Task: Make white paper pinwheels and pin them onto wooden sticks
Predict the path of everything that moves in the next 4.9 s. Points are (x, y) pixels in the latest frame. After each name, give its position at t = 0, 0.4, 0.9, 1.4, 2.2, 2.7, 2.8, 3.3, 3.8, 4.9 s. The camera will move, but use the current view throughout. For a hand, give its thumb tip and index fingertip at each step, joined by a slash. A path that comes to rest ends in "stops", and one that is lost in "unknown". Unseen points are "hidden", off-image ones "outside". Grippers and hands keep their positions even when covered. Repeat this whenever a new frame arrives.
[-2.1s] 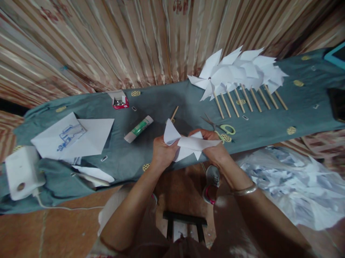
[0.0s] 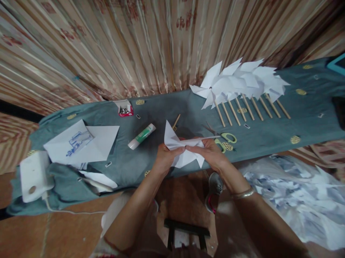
white paper pinwheel: (185, 147) (186, 142) (186, 144) (190, 149) (189, 176) stops
wooden stick: (175, 123) (175, 123) (175, 122) (190, 138) (184, 198) (183, 197) (183, 197) (183, 197) (183, 196) (190, 165)
left hand: (189, 149)/(184, 142) (183, 140)/(182, 135) (174, 129)/(177, 124) (186, 146)/(188, 143) (191, 178)/(190, 177) (190, 175)/(192, 177) (190, 176)/(192, 177) (191, 175)/(192, 178) (190, 175)/(192, 177) (190, 178)/(191, 179)
right hand: (185, 149)/(185, 147) (190, 143)/(190, 141) (191, 146)/(192, 143) (199, 151)/(195, 147) (195, 172)/(189, 169) (193, 168)/(188, 165) (194, 169)/(188, 165) (193, 168)/(187, 166) (193, 167)/(188, 165) (194, 170)/(189, 168)

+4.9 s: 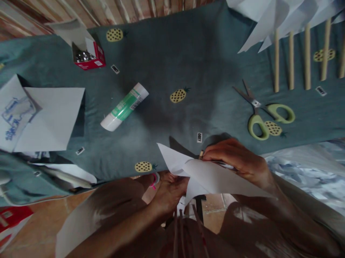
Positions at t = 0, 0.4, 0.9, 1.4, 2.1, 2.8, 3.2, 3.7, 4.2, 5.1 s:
white paper pinwheel: (199, 173) (200, 173) (198, 170) (197, 166) (196, 160) (198, 162) (197, 161) (198, 161) (202, 143) (184, 67)
wooden stick: (201, 154) (202, 154) (188, 210) (191, 211) (194, 205) (196, 213) (196, 208) (194, 208) (192, 214) (191, 167)
left hand: (201, 177)/(202, 174) (204, 177)/(203, 173) (204, 185)/(202, 172) (203, 188)/(201, 176) (207, 197)/(201, 183) (211, 196)/(206, 186) (209, 193)/(204, 186) (208, 194)/(201, 186) (210, 201)/(202, 180) (202, 124)/(192, 123)
right hand: (212, 170)/(201, 163) (212, 164)/(204, 162) (213, 165)/(205, 163) (207, 157)/(202, 156) (203, 158)/(203, 149) (205, 156)/(201, 154) (204, 158)/(198, 153) (200, 162)/(199, 156) (235, 94)/(218, 127) (233, 122)/(206, 132)

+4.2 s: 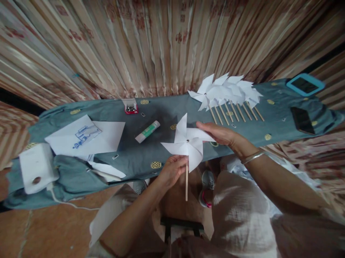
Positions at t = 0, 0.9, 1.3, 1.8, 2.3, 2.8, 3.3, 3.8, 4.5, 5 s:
white paper pinwheel: (188, 140) (179, 117) (180, 117) (183, 113) (180, 111) (189, 114) (196, 118) (193, 116) (187, 113) (187, 112)
wooden stick: (187, 173) (184, 150) (185, 148) (186, 144) (187, 143) (191, 146) (193, 148) (192, 146) (189, 140) (189, 139)
left hand: (192, 158)/(190, 160) (186, 132)/(183, 134) (187, 131)/(184, 134) (189, 135)/(187, 134) (189, 136)/(186, 135) (195, 139)/(191, 138) (197, 143)/(193, 141) (197, 141)/(192, 140) (194, 137)/(189, 136) (194, 137)/(189, 136)
right hand: (194, 124)/(193, 137) (196, 132)/(189, 139) (184, 149)/(183, 151) (185, 144)/(184, 146) (189, 140)/(188, 144) (216, 115)/(213, 119) (219, 110)/(212, 111) (212, 116)/(212, 119) (202, 125)/(203, 131) (198, 131)/(198, 138)

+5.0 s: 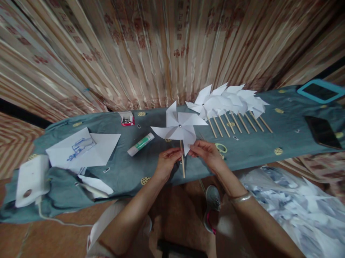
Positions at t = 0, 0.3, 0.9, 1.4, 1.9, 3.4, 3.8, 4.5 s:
white paper pinwheel: (180, 125) (180, 126) (177, 125) (177, 123) (177, 124) (199, 137) stops
wooden stick: (182, 154) (183, 157) (182, 157) (182, 155) (182, 156) (188, 166) stops
left hand: (186, 152)/(183, 150) (186, 152)/(184, 150) (185, 151)/(183, 150) (185, 150)/(183, 149) (185, 153)/(183, 150) (194, 166)/(191, 163) stops
right hand: (189, 146)/(191, 153) (184, 149)/(189, 156) (182, 153)/(187, 161) (176, 163)/(185, 168) (179, 160)/(185, 165) (217, 131)/(209, 137) (216, 133)/(210, 137) (214, 135)/(208, 139)

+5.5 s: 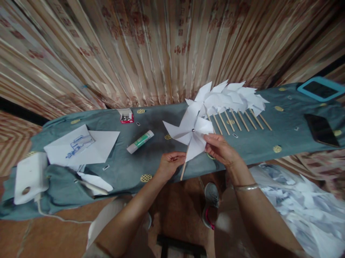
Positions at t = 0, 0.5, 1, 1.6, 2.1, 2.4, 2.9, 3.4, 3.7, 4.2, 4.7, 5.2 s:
white paper pinwheel: (193, 130) (190, 129) (188, 127) (190, 129) (189, 130) (188, 129) (188, 127) (189, 126) (189, 127) (186, 124) (184, 123) (188, 129)
wooden stick: (187, 159) (185, 159) (184, 158) (184, 159) (182, 159) (182, 158) (183, 155) (183, 154) (182, 157) (181, 155) (180, 154) (182, 161)
left hand: (191, 160)/(189, 156) (190, 158)/(187, 155) (189, 156)/(186, 153) (190, 159)/(187, 155) (187, 159)/(185, 156) (188, 158)/(185, 156) (189, 156)/(185, 154) (188, 156)/(185, 153) (189, 155)/(185, 154) (186, 153)/(183, 150) (184, 153)/(181, 149) (187, 160)/(184, 157)
right hand: (203, 137)/(201, 141) (199, 140)/(197, 145) (221, 129)/(218, 135) (216, 122)/(213, 124) (208, 121)/(206, 124) (206, 121)/(203, 124) (200, 127)/(199, 128) (199, 128)/(199, 131) (195, 130)/(195, 128) (195, 134)/(192, 133) (202, 128)/(196, 133) (211, 124)/(203, 134)

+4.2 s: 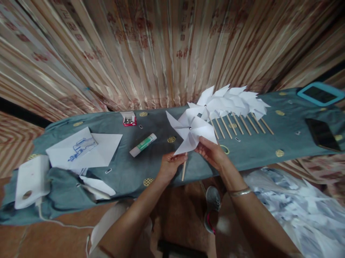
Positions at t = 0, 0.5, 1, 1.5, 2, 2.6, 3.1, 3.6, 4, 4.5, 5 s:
white paper pinwheel: (190, 128) (188, 127) (193, 133) (193, 135) (192, 135) (187, 130) (184, 129) (183, 129) (185, 130) (191, 135) (194, 133)
wooden stick: (185, 158) (184, 158) (186, 165) (186, 167) (184, 168) (181, 162) (180, 162) (180, 161) (180, 163) (184, 166) (186, 164)
left hand: (190, 157)/(187, 154) (188, 157)/(185, 153) (192, 164)/(188, 161) (192, 167)/(188, 163) (191, 167)/(187, 163) (186, 162)/(183, 158) (185, 161)/(183, 158) (184, 161)/(181, 157) (185, 162)/(182, 158) (190, 166)/(186, 163) (191, 165)/(187, 160)
right hand: (199, 138)/(196, 137) (206, 133)/(200, 137) (215, 129)/(206, 138) (212, 126)/(207, 134) (205, 130)/(207, 136) (198, 136)/(201, 143) (190, 142)/(194, 150) (194, 140)/(192, 148) (224, 128)/(219, 138) (213, 130)/(211, 130) (209, 131)/(207, 133)

